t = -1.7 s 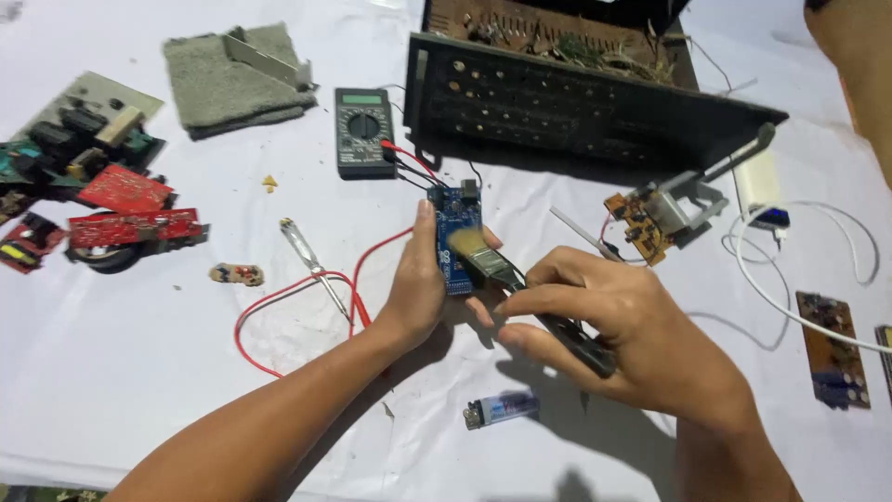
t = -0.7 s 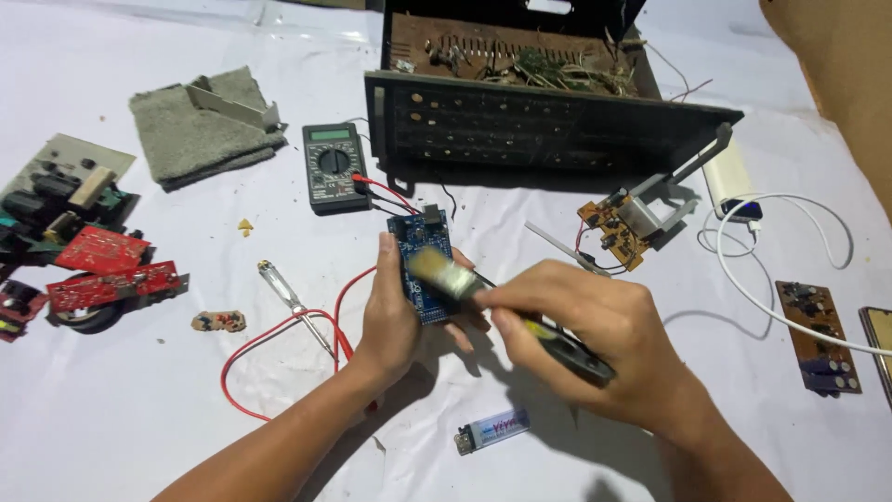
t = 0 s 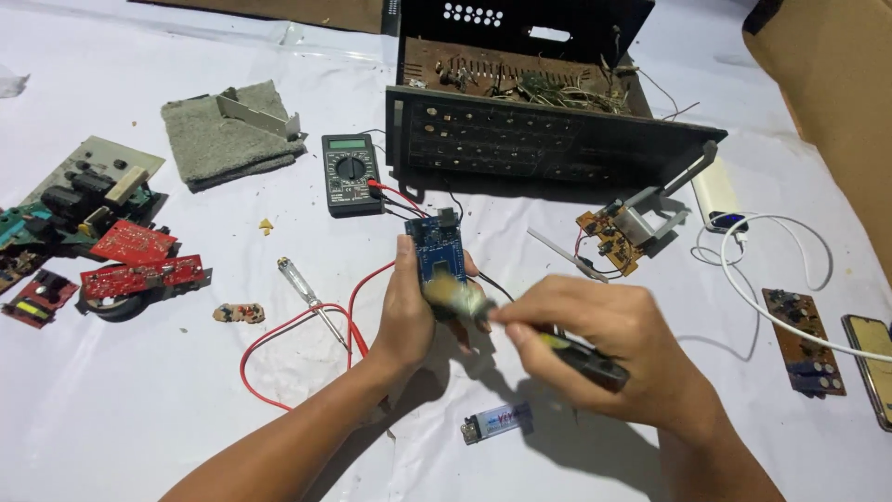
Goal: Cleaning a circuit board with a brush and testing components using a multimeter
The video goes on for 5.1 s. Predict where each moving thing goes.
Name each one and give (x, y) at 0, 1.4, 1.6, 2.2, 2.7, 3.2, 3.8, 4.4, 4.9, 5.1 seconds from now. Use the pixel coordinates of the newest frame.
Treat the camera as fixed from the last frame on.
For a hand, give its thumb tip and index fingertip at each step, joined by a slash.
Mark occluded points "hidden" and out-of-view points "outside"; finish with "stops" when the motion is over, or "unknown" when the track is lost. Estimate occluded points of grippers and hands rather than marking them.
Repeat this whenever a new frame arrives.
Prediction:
paintbrush with black handle: (524, 329) (521, 342) (510, 292) (532, 331) (534, 306) (524, 282) (525, 332) (542, 290) (539, 276) (534, 307)
right hand: (517, 326)/(494, 319) (504, 342)/(489, 340) (502, 298)/(485, 282) (512, 333)/(494, 330) (531, 303)/(507, 294) (520, 287)/(502, 273) (509, 335)/(498, 329) (536, 290)/(516, 280) (531, 274)/(518, 263) (517, 307)/(506, 304)

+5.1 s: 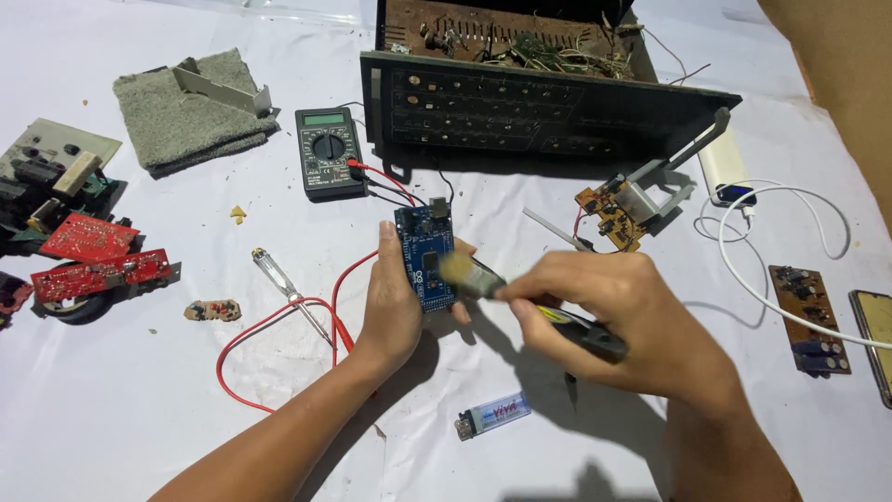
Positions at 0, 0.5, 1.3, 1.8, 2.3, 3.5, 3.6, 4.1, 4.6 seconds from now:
paintbrush with black handle: (532, 307) (530, 326) (514, 324) (519, 341) (524, 344) (512, 273) (512, 318) (527, 342) (535, 334)
left hand: (384, 224)/(470, 255) (384, 228)/(473, 250) (374, 224)/(464, 248) (379, 225)/(465, 250) (380, 225)/(468, 252) (389, 232)/(471, 281) (387, 229)/(466, 264) stops
right hand: (513, 307)/(501, 304) (512, 333)/(497, 323) (496, 327)/(482, 320) (502, 345)/(488, 342) (507, 344)/(491, 345) (507, 286)/(492, 271) (497, 328)/(475, 316) (508, 343)/(492, 341) (515, 337)/(498, 335)

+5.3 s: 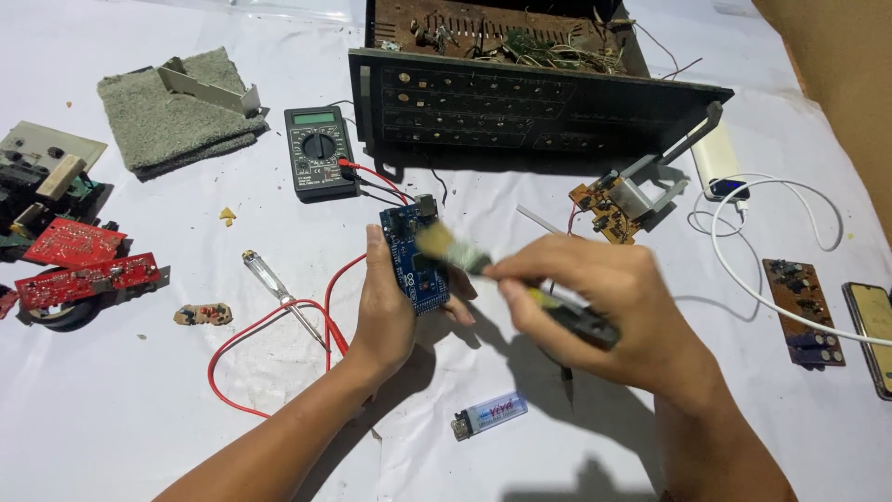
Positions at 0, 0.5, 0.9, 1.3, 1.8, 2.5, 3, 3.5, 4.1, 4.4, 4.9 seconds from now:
blue Arduino circuit board: (415, 255) (414, 255) (415, 255) (411, 252) (414, 254) (420, 253) (426, 266) (394, 260) (407, 267) (408, 269) (400, 264)
paintbrush with black handle: (516, 286) (513, 295) (532, 273) (529, 305) (534, 302) (485, 317) (514, 273) (561, 264) (501, 264) (505, 326) (487, 320)
left hand: (371, 230)/(460, 272) (372, 231)/(460, 281) (370, 230)/(460, 261) (363, 222)/(452, 247) (367, 225)/(456, 250) (407, 232)/(478, 257) (377, 229)/(458, 216) (344, 218)/(425, 239) (358, 217)/(444, 236) (362, 224)/(443, 255) (352, 220)/(436, 248)
right hand: (505, 290)/(490, 278) (499, 297)/(487, 287) (519, 269)/(503, 261) (512, 303)/(491, 299) (521, 298)/(498, 295) (450, 311)/(453, 280) (460, 291)/(457, 302) (510, 238)/(481, 272) (484, 270)/(482, 258) (482, 331)/(487, 333) (467, 321)/(472, 320)

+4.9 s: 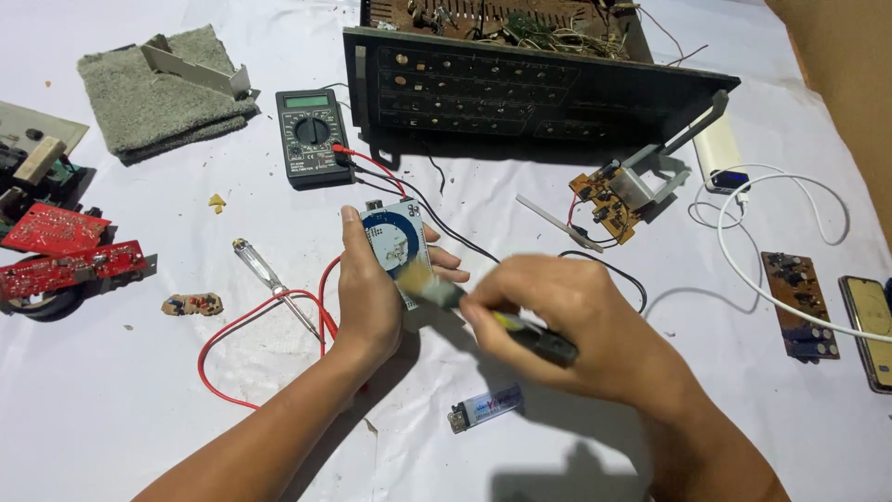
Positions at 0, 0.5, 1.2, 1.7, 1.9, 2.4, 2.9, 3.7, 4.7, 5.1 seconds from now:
blue Arduino circuit board: (397, 255) (398, 255) (402, 256) (406, 257) stops
paintbrush with black handle: (488, 314) (490, 316) (507, 299) (511, 324) (486, 276) (505, 279) (517, 283) (515, 328) (527, 314) (514, 301)
left hand: (347, 209)/(434, 239) (347, 210)/(435, 246) (349, 216)/(434, 243) (360, 213)/(441, 248) (368, 236)/(360, 213) (371, 212)/(449, 237) (369, 209)/(474, 249) (368, 207)/(442, 243) stops
right hand: (467, 315)/(473, 314) (472, 321)/(469, 322) (487, 297)/(482, 295) (486, 323)/(484, 324) (472, 282)/(466, 264) (493, 272)/(485, 267) (504, 275)/(497, 278) (495, 325)/(494, 333) (505, 314)/(504, 318) (493, 304)/(490, 306)

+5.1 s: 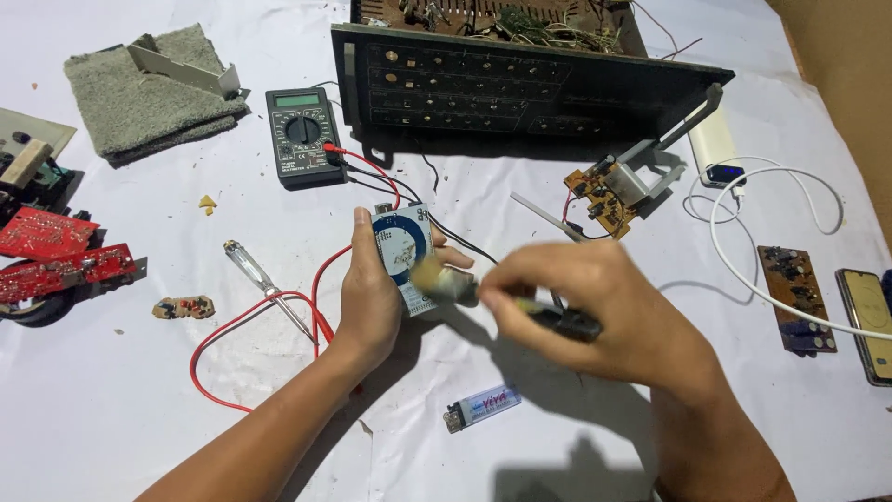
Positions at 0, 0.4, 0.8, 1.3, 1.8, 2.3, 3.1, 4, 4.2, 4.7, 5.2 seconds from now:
blue Arduino circuit board: (406, 259) (409, 260) (405, 258) (406, 256) (410, 259) (410, 258) (443, 255) (428, 248) (440, 262) (443, 259) (435, 237)
paintbrush with black handle: (507, 301) (500, 259) (513, 282) (512, 292) (513, 290) (527, 309) (557, 259) (558, 238) (535, 252) (582, 214) (571, 231)
left hand: (360, 211)/(441, 243) (359, 215)/(429, 242) (356, 210)/(443, 238) (360, 210)/(442, 241) (363, 212)/(444, 242) (364, 213)/(441, 246) (441, 235)/(450, 228) (403, 225)/(419, 228) (416, 232)/(437, 240) (421, 225)/(431, 247) (397, 215)/(414, 238)
right hand: (486, 304)/(483, 306) (488, 261)/(481, 249) (497, 275)/(489, 272) (491, 287)/(479, 282) (491, 287)/(478, 285) (510, 281)/(529, 307) (509, 218)/(501, 224) (558, 235)/(564, 241) (529, 260)/(535, 258) (564, 230)/(568, 214) (569, 304)/(559, 255)

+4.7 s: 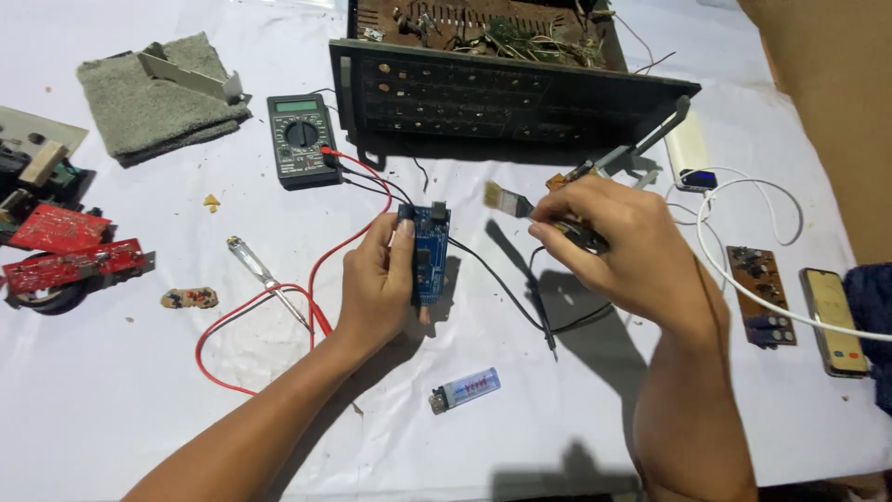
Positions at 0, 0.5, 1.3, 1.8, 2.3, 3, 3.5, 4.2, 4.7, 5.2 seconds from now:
blue Arduino circuit board: (425, 254) (421, 236) (440, 319) (440, 319) (440, 319) (434, 326) (427, 335) stops
paintbrush with black handle: (546, 218) (542, 228) (533, 262) stops
red multimeter probe: (323, 323) (323, 323) (323, 323) (323, 323) (337, 357) (322, 441) (359, 421) (332, 441) (325, 433) (320, 432)
black multimeter probe: (541, 311) (541, 311) (541, 311) (541, 311) (541, 311) (541, 311) (541, 311) (541, 311) (545, 318) (593, 269)
left hand: (410, 226)/(419, 245) (389, 217)/(405, 237) (407, 333)/(370, 312) (287, 450)/(266, 474) (300, 425)/(297, 424) (247, 424)/(288, 444) (299, 400)/(326, 425) (312, 405)/(337, 435) (299, 398)/(316, 423) (298, 399)/(317, 420)
right hand: (535, 231)/(539, 217) (540, 296)/(535, 254) (485, 299)/(480, 272) (331, 315)/(333, 280) (327, 357)/(329, 356) (449, 349)/(453, 294) (431, 421)/(420, 383) (526, 344)/(526, 321) (575, 334)/(574, 332) (625, 295)/(612, 286)

